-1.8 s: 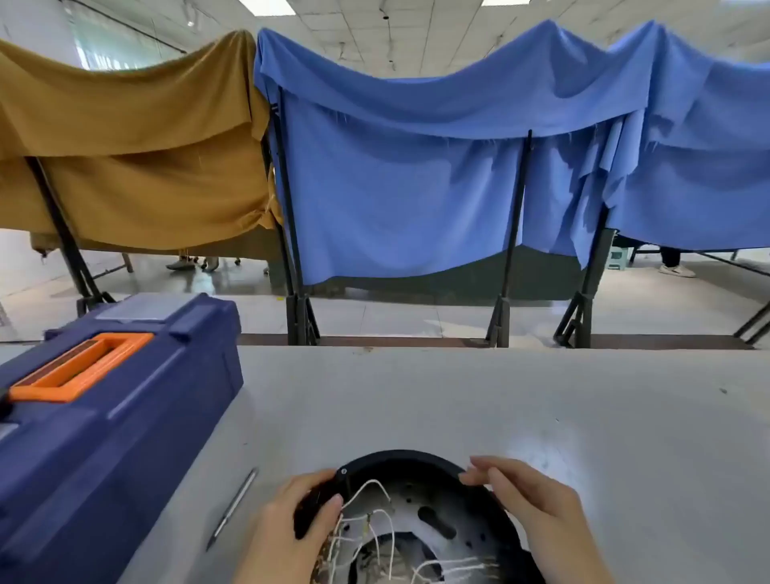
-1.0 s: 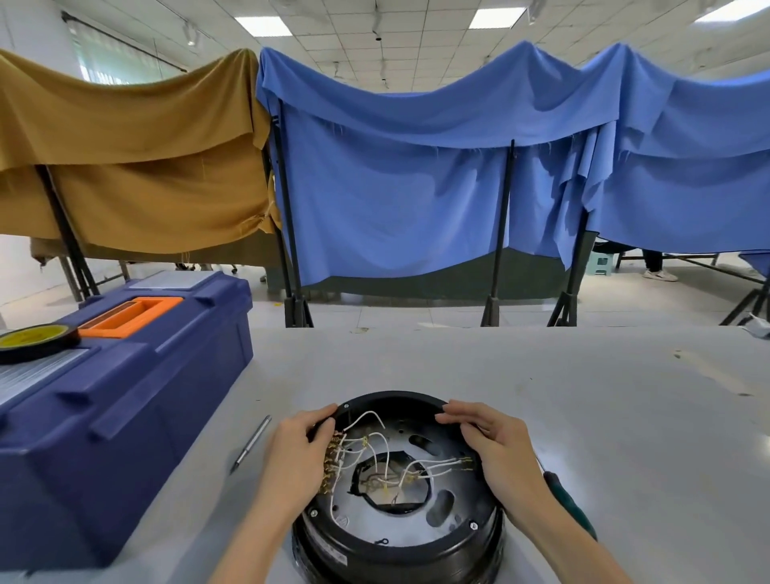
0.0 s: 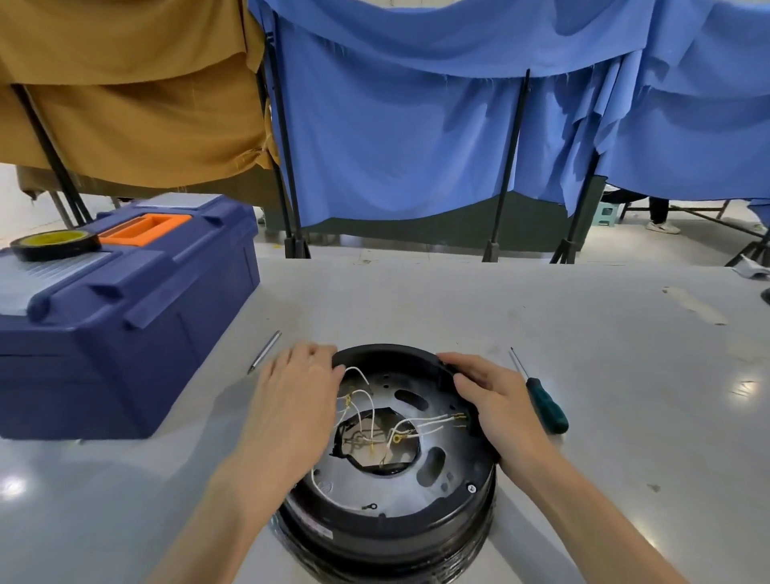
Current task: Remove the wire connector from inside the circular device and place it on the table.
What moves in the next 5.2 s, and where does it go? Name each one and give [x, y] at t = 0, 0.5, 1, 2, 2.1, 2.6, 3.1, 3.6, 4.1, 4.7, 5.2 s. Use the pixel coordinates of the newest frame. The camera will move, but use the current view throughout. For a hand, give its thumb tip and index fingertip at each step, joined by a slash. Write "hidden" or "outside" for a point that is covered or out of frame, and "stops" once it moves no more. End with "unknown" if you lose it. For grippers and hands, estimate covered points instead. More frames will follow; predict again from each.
short white wire with brass terminals: [421, 420] [421, 420] [421, 420] [421, 420] [421, 420] [421, 420] [421, 420] [421, 420] [410, 414] [408, 379] [414, 388]
long white lead with brass spade connector: [399, 424] hidden hidden hidden hidden hidden [419, 366] [404, 345] [393, 339] [366, 347] [407, 360]
left hand: [339, 355]/[339, 340] [455, 415]/[448, 410] [454, 404]/[451, 408] [412, 481]/[422, 449] [406, 477]/[422, 452] [402, 484]/[413, 450] [423, 370]/[421, 374] [403, 351]/[402, 352] [397, 340]/[395, 343] [370, 335]/[370, 343] [391, 321]/[387, 336]
right hand: [459, 378]/[436, 357] [456, 380]/[433, 357] [456, 380]/[433, 360] [455, 380]/[432, 358] [455, 380]/[432, 358] [455, 379]/[433, 357] [450, 374]/[429, 366] [450, 373]/[427, 366] [404, 405]/[402, 402] [418, 390]/[419, 407] [421, 384]/[412, 397]

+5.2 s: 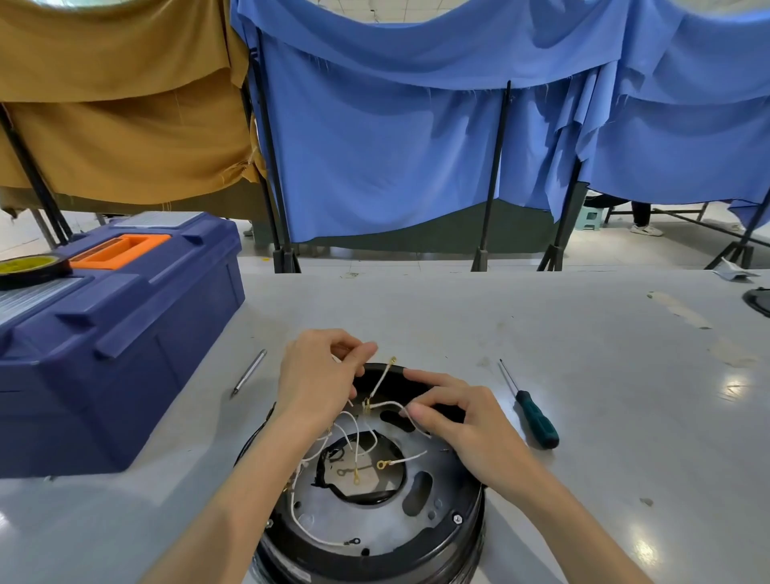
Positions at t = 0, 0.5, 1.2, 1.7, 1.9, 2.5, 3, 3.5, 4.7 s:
short white wire with brass terminals: [401, 408] hidden hidden hidden hidden hidden hidden hidden [427, 354]
left hand: [375, 340]/[372, 356] [441, 413]/[442, 405] [424, 433]/[436, 431] [424, 427]/[432, 417] [425, 426]/[432, 422] [427, 420]/[431, 414] [423, 420]/[427, 415] [391, 429]/[399, 427] [404, 337]/[402, 323]
right hand: [407, 405]/[398, 419] [450, 386]/[428, 380] [438, 396]/[427, 376] [439, 397]/[430, 377] [438, 395]/[430, 375] [437, 397]/[428, 376] [435, 397]/[427, 376] [433, 395]/[426, 377] [445, 358]/[442, 366]

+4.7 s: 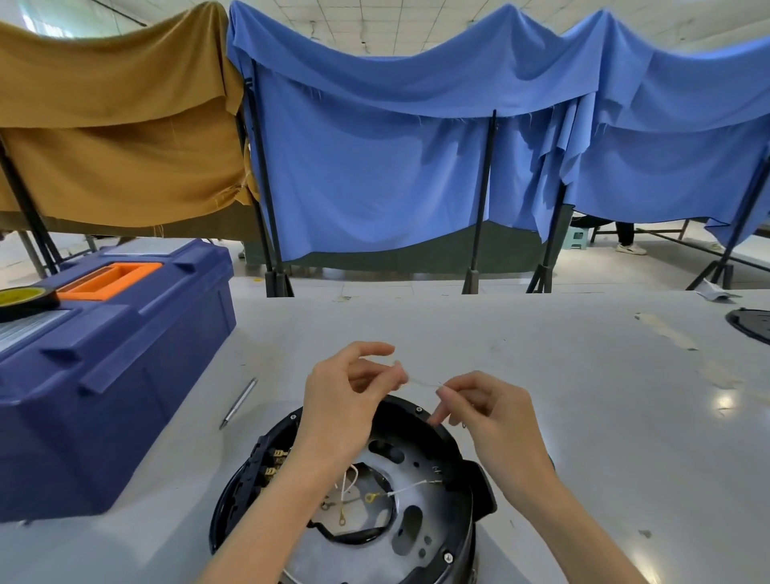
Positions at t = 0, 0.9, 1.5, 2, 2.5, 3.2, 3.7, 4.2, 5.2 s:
round black appliance base: [351, 506] [349, 489] [348, 512] [348, 510] [348, 510] [348, 507] [347, 509] [346, 514] [349, 516]
short white wire with brass terminals: [421, 384] [386, 361] stops
short white wire with brass terminals: [404, 488] [404, 488] [404, 488] [434, 482] [407, 456] [411, 456] [413, 458] [419, 470] [407, 455]
left hand: [397, 367]/[395, 352] [365, 378]/[370, 382] [386, 393]/[401, 389] [441, 476]/[435, 473] [415, 476]/[420, 479] [407, 476]/[422, 477] [411, 475]/[418, 485] [413, 477]/[418, 487] [417, 473]/[419, 480]
right hand: [439, 388]/[435, 396] [405, 356]/[403, 357] [400, 407]/[392, 404] [404, 401]/[394, 402] stops

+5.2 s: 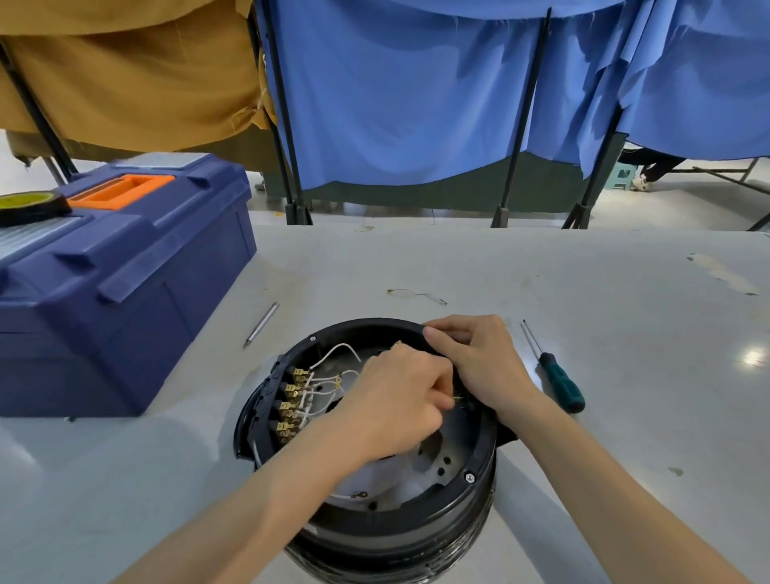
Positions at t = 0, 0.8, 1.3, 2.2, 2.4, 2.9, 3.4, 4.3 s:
round black appliance base: [371, 434] [376, 405] [387, 411] [391, 418] [408, 428] [437, 435] [437, 438] [440, 440]
short white wire with brass terminals: [433, 380] [427, 287] [413, 277] [407, 288] stops
left hand: [441, 399]/[444, 405] [439, 271]/[440, 271] [380, 293]/[347, 332] [378, 289]/[381, 313] [371, 290]/[384, 305] [379, 323]/[396, 320] [374, 323]/[392, 326] [371, 326]/[385, 325]
right hand: [427, 327]/[418, 329] [413, 307]/[406, 302] [422, 282]/[418, 276] [396, 321]/[392, 320] [430, 326]/[423, 332] [414, 305]/[408, 311] [367, 364]/[370, 371] [363, 371]/[366, 375]

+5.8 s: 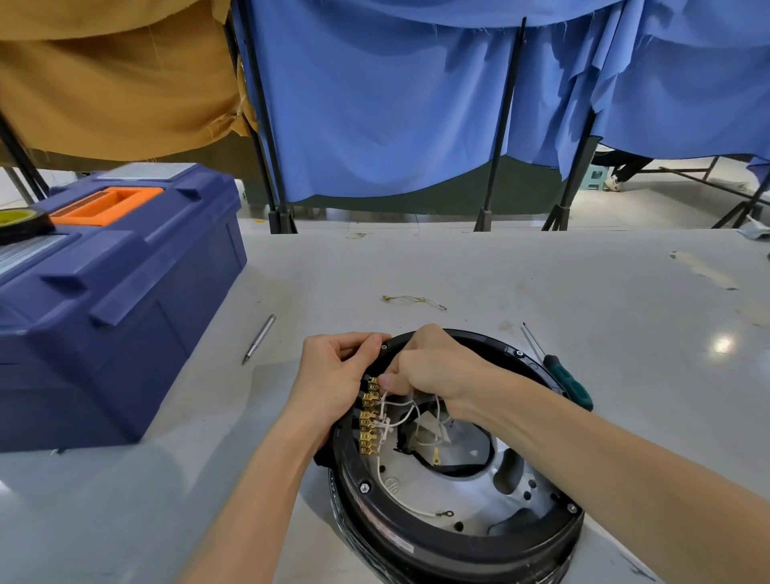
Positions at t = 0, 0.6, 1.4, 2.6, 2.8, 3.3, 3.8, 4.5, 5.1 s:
left hand: [378, 336]/[392, 335] [379, 335]/[393, 335] [378, 335]/[394, 335] [380, 342]/[378, 360] [378, 343]/[375, 361] [379, 343]/[376, 362] stops
right hand: [383, 383]/[382, 376] [384, 382]/[383, 382] [388, 388]/[388, 389] [380, 392]/[379, 398] [385, 391]/[383, 393] [370, 400]/[378, 403] [387, 384]/[381, 381] [386, 381]/[383, 378] [384, 390]/[380, 386]

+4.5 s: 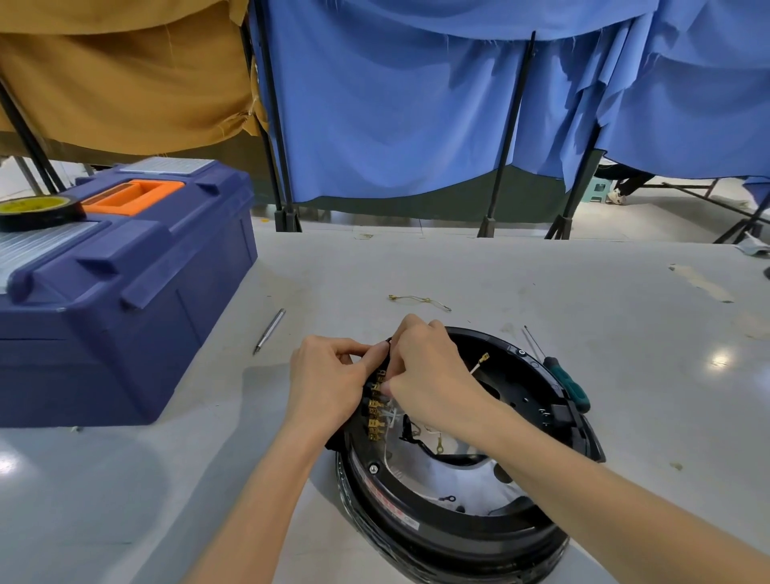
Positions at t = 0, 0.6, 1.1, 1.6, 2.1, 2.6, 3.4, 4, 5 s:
left hand: [387, 336]/[386, 357] [385, 337]/[385, 361] [385, 336]/[383, 356] [386, 337]/[384, 356] [388, 338]/[385, 356] [382, 336]/[378, 359] [380, 338]/[372, 384] [381, 338]/[383, 378] [380, 339]/[372, 384]
right hand: [393, 373]/[391, 370] [392, 381]/[388, 377] [391, 380]/[388, 386] [395, 377]/[392, 370] [384, 396]/[391, 393] [379, 412]/[384, 411] [380, 401]/[384, 402] [390, 397]/[388, 405] [392, 407]/[400, 408]

